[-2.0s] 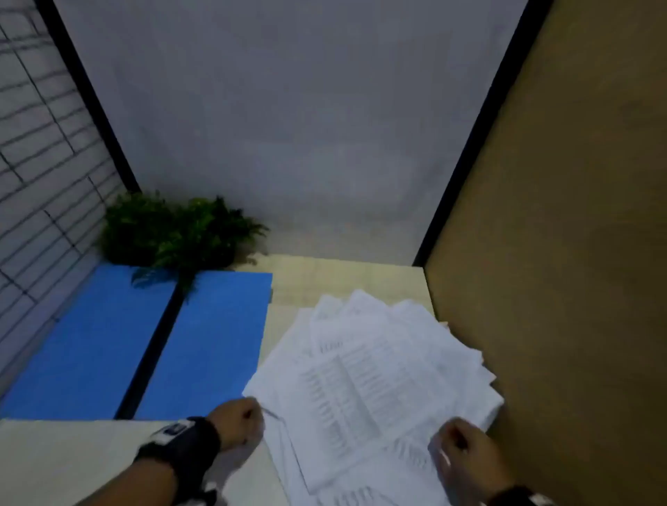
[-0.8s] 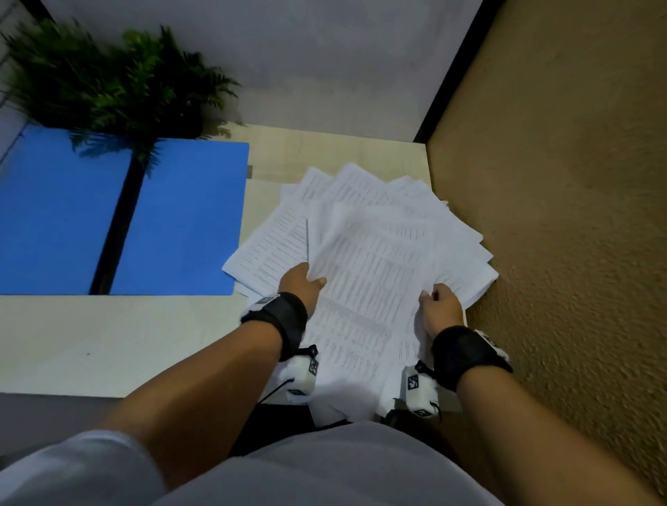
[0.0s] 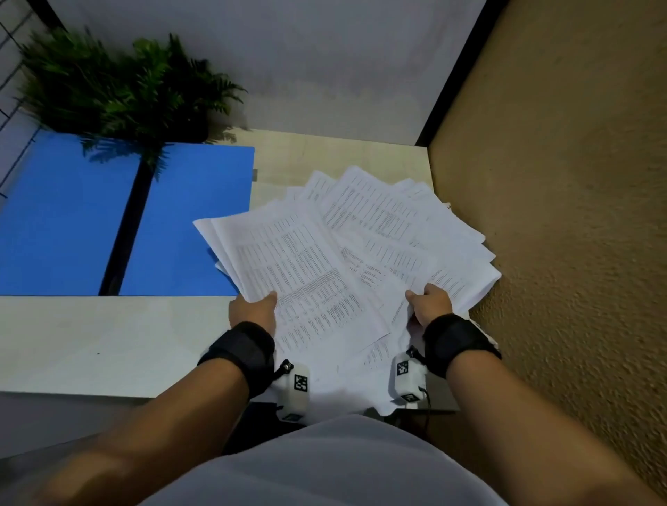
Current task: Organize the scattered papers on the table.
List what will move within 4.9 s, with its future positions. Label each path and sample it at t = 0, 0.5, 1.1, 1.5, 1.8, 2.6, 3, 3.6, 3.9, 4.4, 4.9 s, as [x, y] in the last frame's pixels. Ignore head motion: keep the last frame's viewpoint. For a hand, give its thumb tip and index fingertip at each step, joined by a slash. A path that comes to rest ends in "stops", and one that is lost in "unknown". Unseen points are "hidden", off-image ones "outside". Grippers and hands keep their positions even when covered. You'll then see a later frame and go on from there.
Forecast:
stack of printed papers: [307, 292] [300, 291] [325, 304] [302, 281] [284, 286] [298, 277] [333, 304] [315, 291] [321, 299] [320, 294] [328, 295]
left hand: [273, 292]/[262, 293] [265, 285]/[240, 261] [296, 299]/[270, 281] [268, 292]/[261, 279] [251, 304]/[244, 294] [266, 278]/[255, 257] [313, 296]/[288, 286] [284, 287]/[274, 278] [290, 289]/[284, 286] [283, 288]/[279, 281] [297, 280]/[273, 269]
right hand: [412, 293]/[413, 300] [442, 281]/[444, 281] [350, 298]/[355, 285] [389, 247]/[396, 251] [361, 262]/[374, 266] [420, 295]/[415, 287] [368, 275]/[375, 276] [419, 298]/[438, 293] [433, 272]/[440, 266] [398, 262]/[413, 267] [393, 280]/[394, 283]

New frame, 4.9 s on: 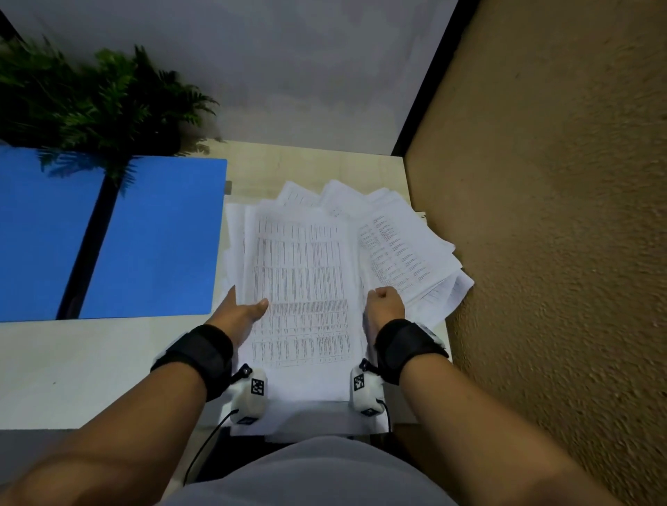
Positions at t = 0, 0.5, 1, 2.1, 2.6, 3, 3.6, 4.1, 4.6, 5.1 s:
stack of printed papers: [302, 311] [285, 315] [286, 317] [275, 329] [283, 317] [285, 324] [289, 319] [291, 320] [295, 327] [292, 318]
printed paper sheet: [396, 261] [384, 260] [424, 246] hidden hidden hidden hidden hidden hidden hidden
few printed sheets: hidden hidden hidden hidden [340, 235] [350, 226] [369, 288] [393, 250] hidden hidden
left hand: [270, 296]/[246, 285] [252, 322]/[239, 296] [250, 322]/[238, 296] [234, 324]/[224, 307] [240, 318]/[235, 300] [244, 323]/[240, 305] [249, 317]/[244, 299] [247, 316]/[243, 300] [245, 292]/[229, 306] [250, 320]/[244, 309]
right hand: [368, 292]/[370, 295] [386, 285]/[390, 290] [450, 265]/[455, 255] [356, 287]/[380, 275] [364, 268]/[368, 283] [363, 267]/[368, 271] [366, 296]/[381, 296] [445, 256]/[444, 252] [347, 308]/[343, 308] [357, 312]/[353, 293]

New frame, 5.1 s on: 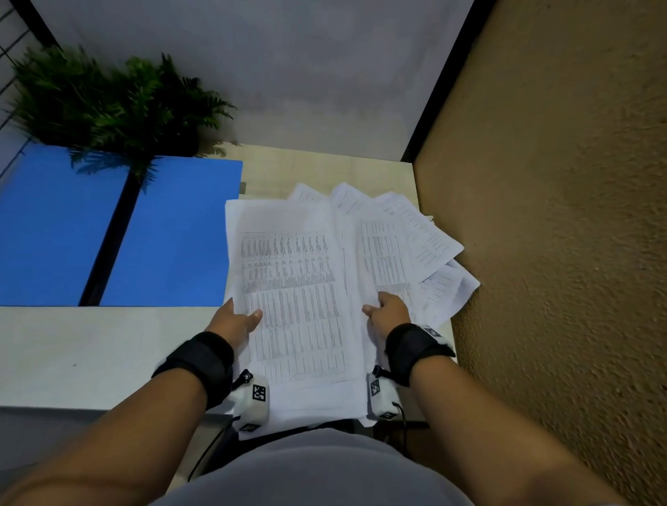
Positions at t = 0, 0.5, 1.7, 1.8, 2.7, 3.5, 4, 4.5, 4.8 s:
stack of printed papers: [300, 313] [302, 312] [310, 313] [321, 314] [323, 314] [279, 317] [285, 319] [290, 323] [278, 391]
few printed sheets: hidden hidden hidden hidden hidden [366, 267] [363, 259] [442, 173] [319, 279]
left hand: [260, 313]/[254, 302] [263, 310]/[262, 298] [265, 305]/[257, 302] [278, 308]/[267, 298] [304, 299]/[281, 282] [243, 321]/[233, 309] [251, 327]/[239, 306] [259, 327]/[241, 307] [254, 289]/[246, 301]
right hand: [364, 309]/[361, 291] [411, 301]/[416, 284] [395, 326]/[402, 313] [387, 333]/[391, 317] [391, 291]/[386, 300] [374, 279]/[420, 266] [347, 293]/[357, 287] [440, 205]/[451, 219] [350, 262]/[366, 281]

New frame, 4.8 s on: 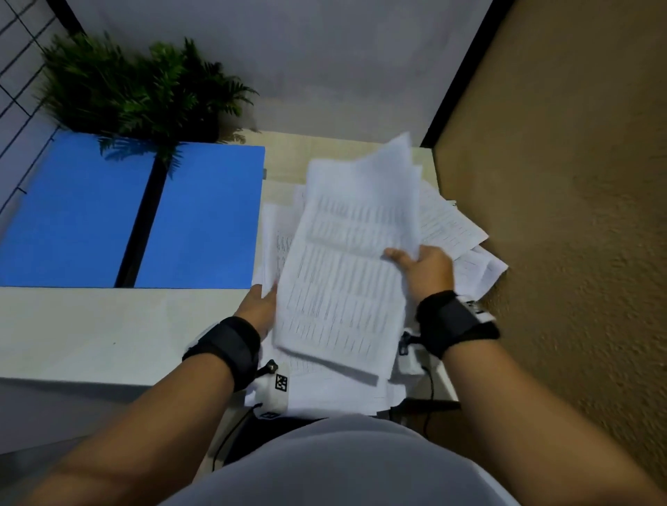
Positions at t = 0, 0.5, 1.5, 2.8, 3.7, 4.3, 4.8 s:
stack of printed papers: [307, 370] [320, 308] [314, 305] [316, 309] [320, 309] [318, 308] [329, 303]
few printed sheets: [448, 224] [448, 224] [429, 225] hidden hidden hidden hidden
few printed sheets: hidden hidden hidden [393, 220] [508, 105] hidden hidden
left hand: [284, 271]/[273, 284] [284, 313]/[280, 302] [277, 316]/[272, 298] [277, 323]/[277, 296] [284, 334]/[279, 293] [298, 309]/[277, 293] [295, 309]/[287, 288]
right hand: [381, 243]/[395, 262] [391, 269]/[400, 269] [447, 252]/[449, 255] [390, 266]/[419, 258] [558, 161]/[563, 148] [369, 280]/[370, 269] [435, 288]/[435, 294]

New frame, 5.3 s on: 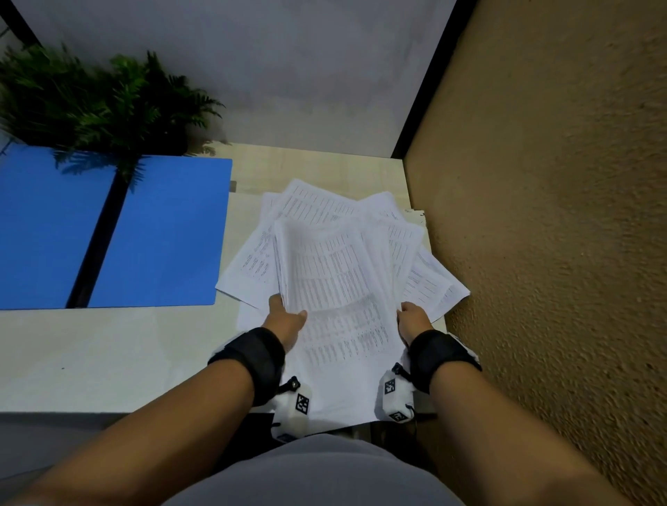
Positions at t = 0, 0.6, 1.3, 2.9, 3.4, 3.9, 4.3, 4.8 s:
stack of printed papers: [339, 318] [365, 292] [326, 321] [260, 290] [233, 309] [252, 307] [246, 327] [258, 314]
few printed sheets: hidden hidden [328, 210] [328, 210] [344, 238] [360, 267] [317, 227] hidden
left hand: [304, 310]/[280, 296] [326, 320]/[281, 281] [263, 301]/[258, 304] [217, 300]/[211, 287] [190, 318]/[186, 304] [208, 312]/[206, 297] [216, 287]/[211, 291] [216, 316]/[208, 299]
right hand: [399, 313]/[391, 319] [399, 314]/[400, 291] [361, 316]/[368, 306] [347, 284]/[359, 279] unknown

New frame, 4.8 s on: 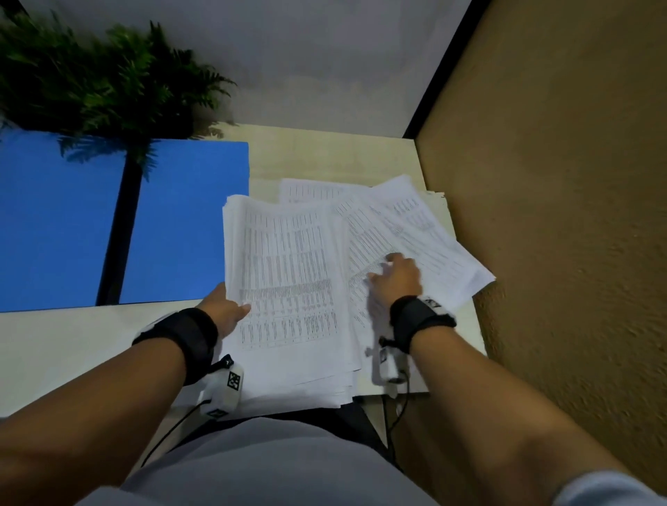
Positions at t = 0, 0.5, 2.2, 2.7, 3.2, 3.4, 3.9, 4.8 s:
stack of printed papers: [290, 303] [291, 301] [290, 304] [291, 304] [290, 325] [258, 295] [285, 305] [285, 292]
printed paper sheet: [427, 235] [427, 235] [427, 235] [413, 236] [400, 199] [338, 306] hidden hidden
few printed sheets: [360, 235] [360, 235] [360, 235] [360, 235] [360, 235] [360, 235] [352, 232] [403, 172]
left hand: [251, 306]/[237, 289] [245, 309]/[238, 288] [253, 315]/[249, 289] [249, 316]/[246, 290] [251, 312]/[238, 283] [250, 278]/[254, 291] [234, 311]/[230, 294] [241, 304]/[233, 285]
right hand: [364, 274]/[380, 263] [412, 262]/[424, 252] [430, 287]/[456, 312] [430, 270]/[441, 274] [495, 190]/[502, 166] [394, 208]/[376, 202] [360, 238]/[365, 214] [436, 206]/[441, 195]

